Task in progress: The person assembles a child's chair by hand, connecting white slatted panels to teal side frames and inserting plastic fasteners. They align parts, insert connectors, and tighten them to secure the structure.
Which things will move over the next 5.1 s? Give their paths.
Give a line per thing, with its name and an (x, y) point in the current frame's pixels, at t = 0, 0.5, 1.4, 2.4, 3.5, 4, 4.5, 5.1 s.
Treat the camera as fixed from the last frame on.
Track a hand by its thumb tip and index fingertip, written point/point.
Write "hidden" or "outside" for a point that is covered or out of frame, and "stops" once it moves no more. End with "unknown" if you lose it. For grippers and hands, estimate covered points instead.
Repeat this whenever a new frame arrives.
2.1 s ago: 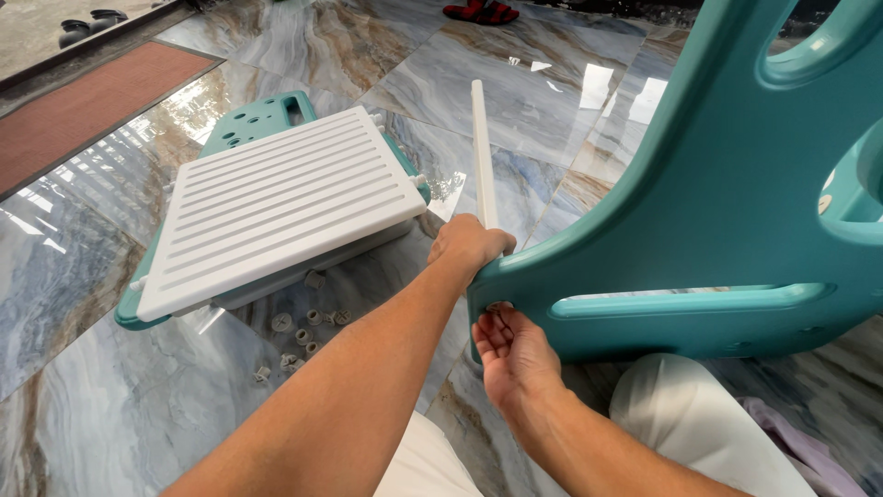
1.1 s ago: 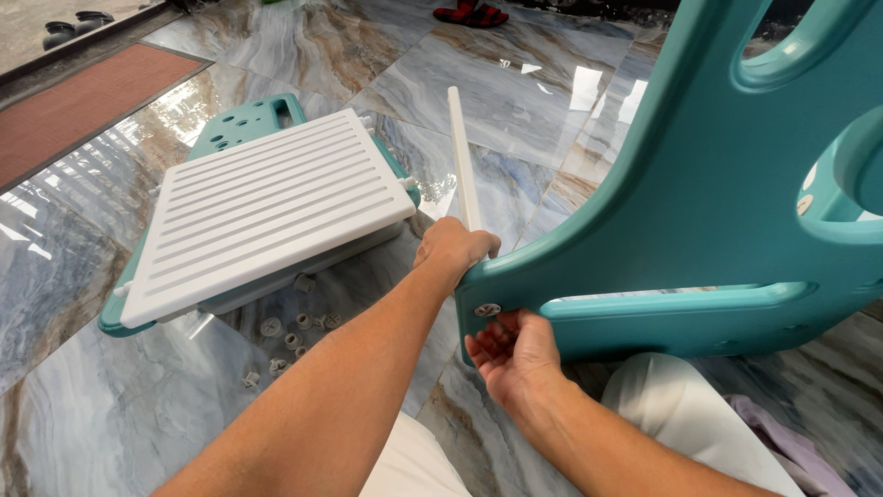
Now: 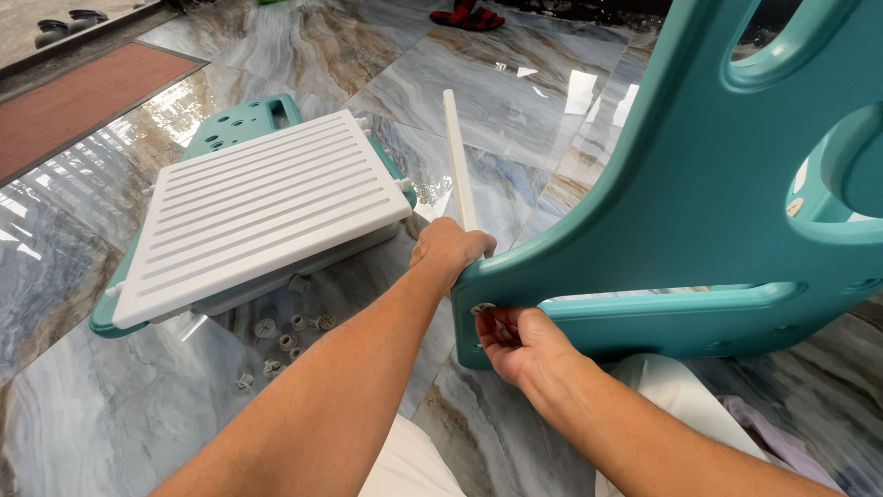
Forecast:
right hand: (499, 305)/(499, 305) (502, 309)/(490, 315) (491, 312)/(486, 313) (488, 306)/(486, 309) (475, 306)/(481, 325) (475, 302)/(471, 331) (482, 301)/(480, 320) (481, 310)/(496, 320)

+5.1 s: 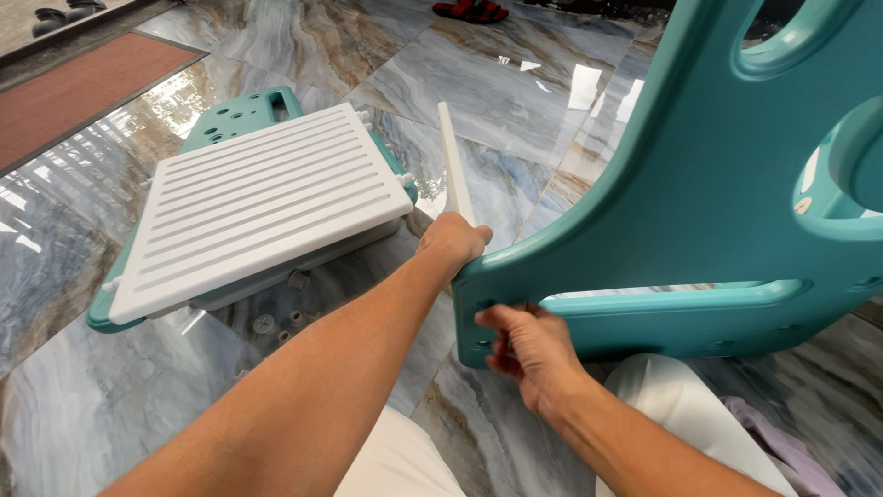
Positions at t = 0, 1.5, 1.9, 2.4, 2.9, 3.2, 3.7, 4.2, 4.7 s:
large teal side panel: (751, 193) (722, 180) (716, 176) (725, 171) (737, 178) (737, 172) (731, 184) (729, 184) (721, 183)
narrow white ribbed panel: (455, 171) (260, 189) (244, 199) stops
white plastic screw cap: hidden hidden hidden hidden hidden (460, 230) (416, 232) (284, 357) (292, 371)
left hand: (486, 233)/(464, 243) (215, 219)/(227, 224) (221, 249)/(209, 256) (251, 262)/(204, 239) (464, 209)/(496, 228) (444, 211)/(475, 210) (448, 222)/(451, 213) (308, 354)/(293, 356) (277, 373)/(262, 370)
right hand: (483, 309)/(498, 318) (476, 276)/(501, 238) (473, 274)/(499, 232) (475, 274)/(500, 232) (471, 231)/(473, 239) (490, 169)/(460, 202) (469, 222)/(471, 211) (478, 272)/(496, 260) (472, 269)/(498, 253)

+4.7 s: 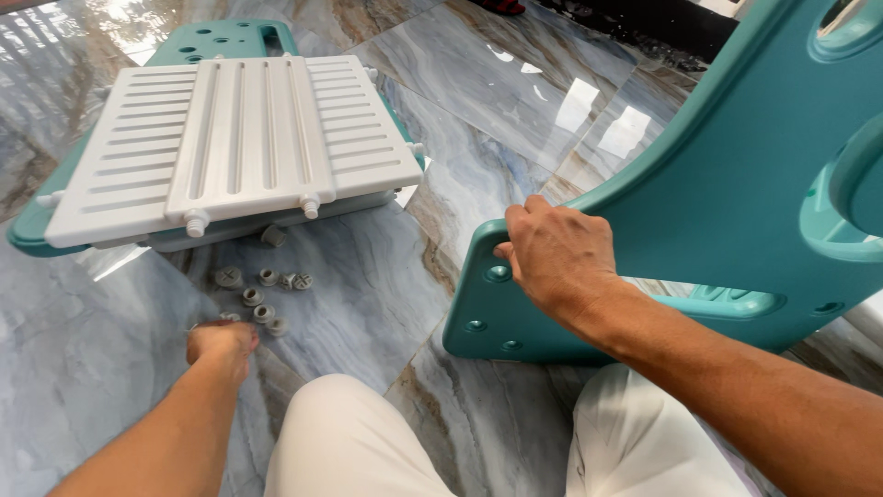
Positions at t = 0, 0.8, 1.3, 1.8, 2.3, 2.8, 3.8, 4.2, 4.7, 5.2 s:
large teal side panel: (766, 210) (881, 215) (795, 168) outside outside (318, 31) (303, 80) (303, 6) (442, 10) (442, 10)
white plastic screw cap: (283, 326) (321, 365) (321, 365) hidden hidden hidden hidden hidden hidden hidden
left hand: (243, 328)/(226, 323) (825, 115)/(716, 119) (789, 38)/(680, 99) outside outside (223, 13)/(133, 10) (253, 115)/(216, 95) (417, 117)/(412, 84) (721, 149)/(728, 120) (740, 188)/(737, 165)
right hand: (496, 251)/(525, 240) (616, 280)/(604, 248) (827, 267)/outside (774, 226)/(739, 227) (660, 166)/(621, 201) (454, 136)/(455, 138) (404, 143)/(414, 147) (504, 148)/(513, 122) (781, 211)/(829, 194) (788, 198)/(802, 207)

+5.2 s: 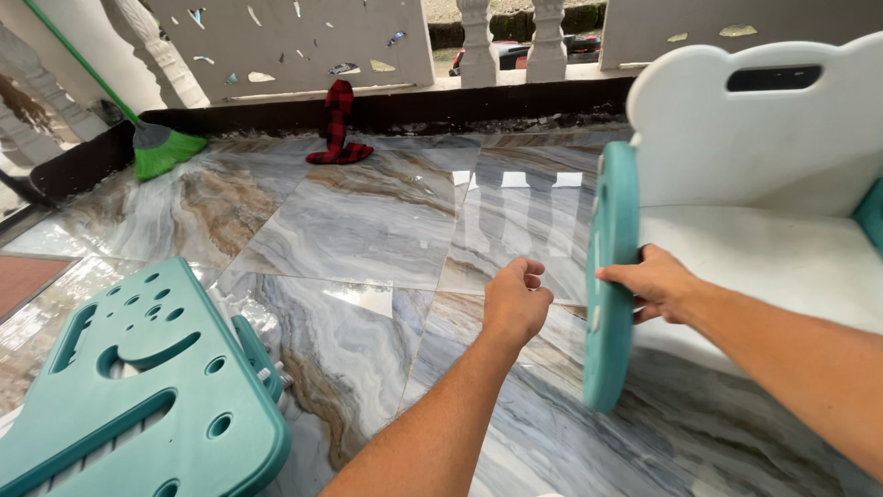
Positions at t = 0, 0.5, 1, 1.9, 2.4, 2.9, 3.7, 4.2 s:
white and teal child's chair: (752, 242) (537, 298) (314, 416) (442, 400) (522, 356) (540, 349) (534, 344) (538, 335)
white plastic screw cap: (602, 164) hidden hidden (466, 265) (465, 257) stops
left hand: (545, 294)/(537, 269) (484, 281)/(457, 264) (490, 326)/(464, 297) (463, 251)/(466, 265) (461, 249)/(462, 246) (459, 245)/(461, 234) (450, 253)/(464, 268) (460, 246)/(468, 265)
right hand: (599, 273)/(624, 265) (461, 315)/(474, 306) (455, 274)/(467, 280) (483, 363)/(490, 306) (487, 359)/(499, 304) (488, 357)/(502, 294) (487, 356)/(502, 297) (490, 349)/(505, 305)

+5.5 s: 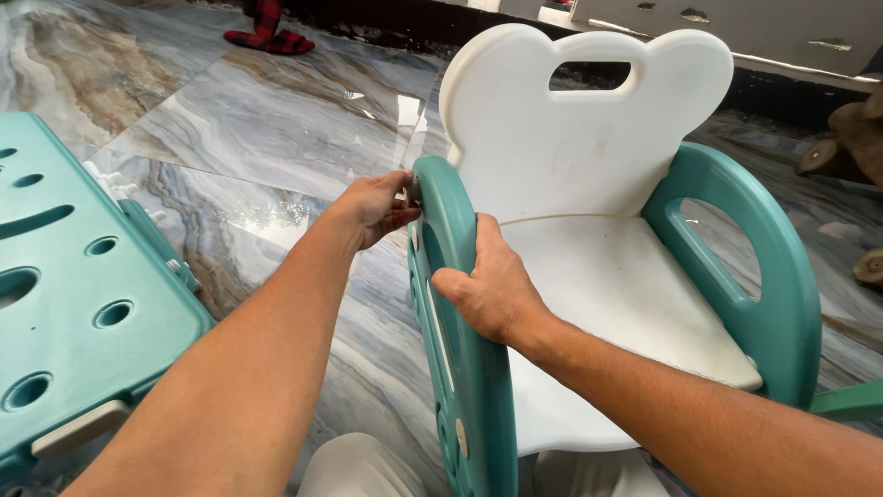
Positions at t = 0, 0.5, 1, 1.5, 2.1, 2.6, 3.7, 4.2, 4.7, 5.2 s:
white and teal child's chair: (582, 255) (577, 255) (574, 253) (570, 252) (563, 250) (567, 250) (566, 251) (572, 251) stops
white plastic screw cap: (411, 191) (410, 190) (392, 247) hidden hidden hidden hidden hidden hidden hidden
left hand: (406, 172)/(416, 189) (388, 152)/(407, 187) (390, 234)/(405, 227) (412, 228)/(413, 233) (397, 209)/(402, 245) (396, 206)/(405, 256) (408, 222)/(407, 235) (411, 222)/(412, 224) (411, 217)/(416, 230) (411, 219)/(418, 232)

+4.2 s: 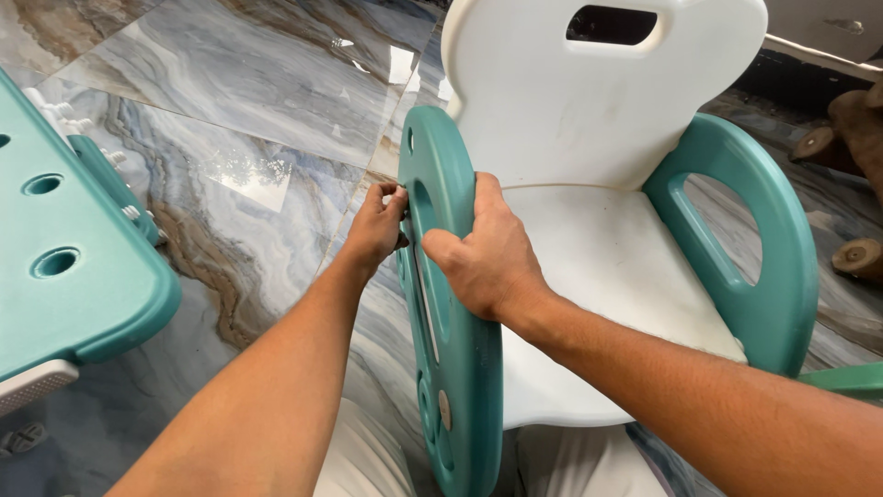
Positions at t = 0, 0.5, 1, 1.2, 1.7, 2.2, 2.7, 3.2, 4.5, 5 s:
white and teal child's chair: (579, 228) (583, 229) (584, 230) (584, 228) (586, 229) (588, 225) (590, 226) (590, 228) (633, 208) (619, 217)
white plastic screw cap: hidden hidden hidden hidden hidden (398, 218) (390, 209) (390, 205) (374, 303) (370, 303)
white plastic screw cap: (404, 207) (408, 210) (408, 205) (407, 204) (408, 201) (402, 195) (401, 193) (399, 189) hidden hidden
left hand: (403, 185)/(404, 188) (403, 179)/(408, 194) (404, 182)/(410, 197) (397, 182)/(405, 203) (408, 182)/(410, 205) (392, 191)/(405, 204) (390, 185)/(401, 208) (397, 176)/(403, 201) (394, 323)/(378, 294) (378, 322)/(364, 277)
right hand: (442, 239)/(464, 201) (443, 240)/(465, 201) (442, 244)/(464, 202) (440, 243)/(461, 200) (442, 240)/(467, 194) (444, 317)/(485, 229) (450, 311)/(488, 233) (449, 314)/(485, 235) (491, 242)/(519, 183) (487, 239)/(514, 179)

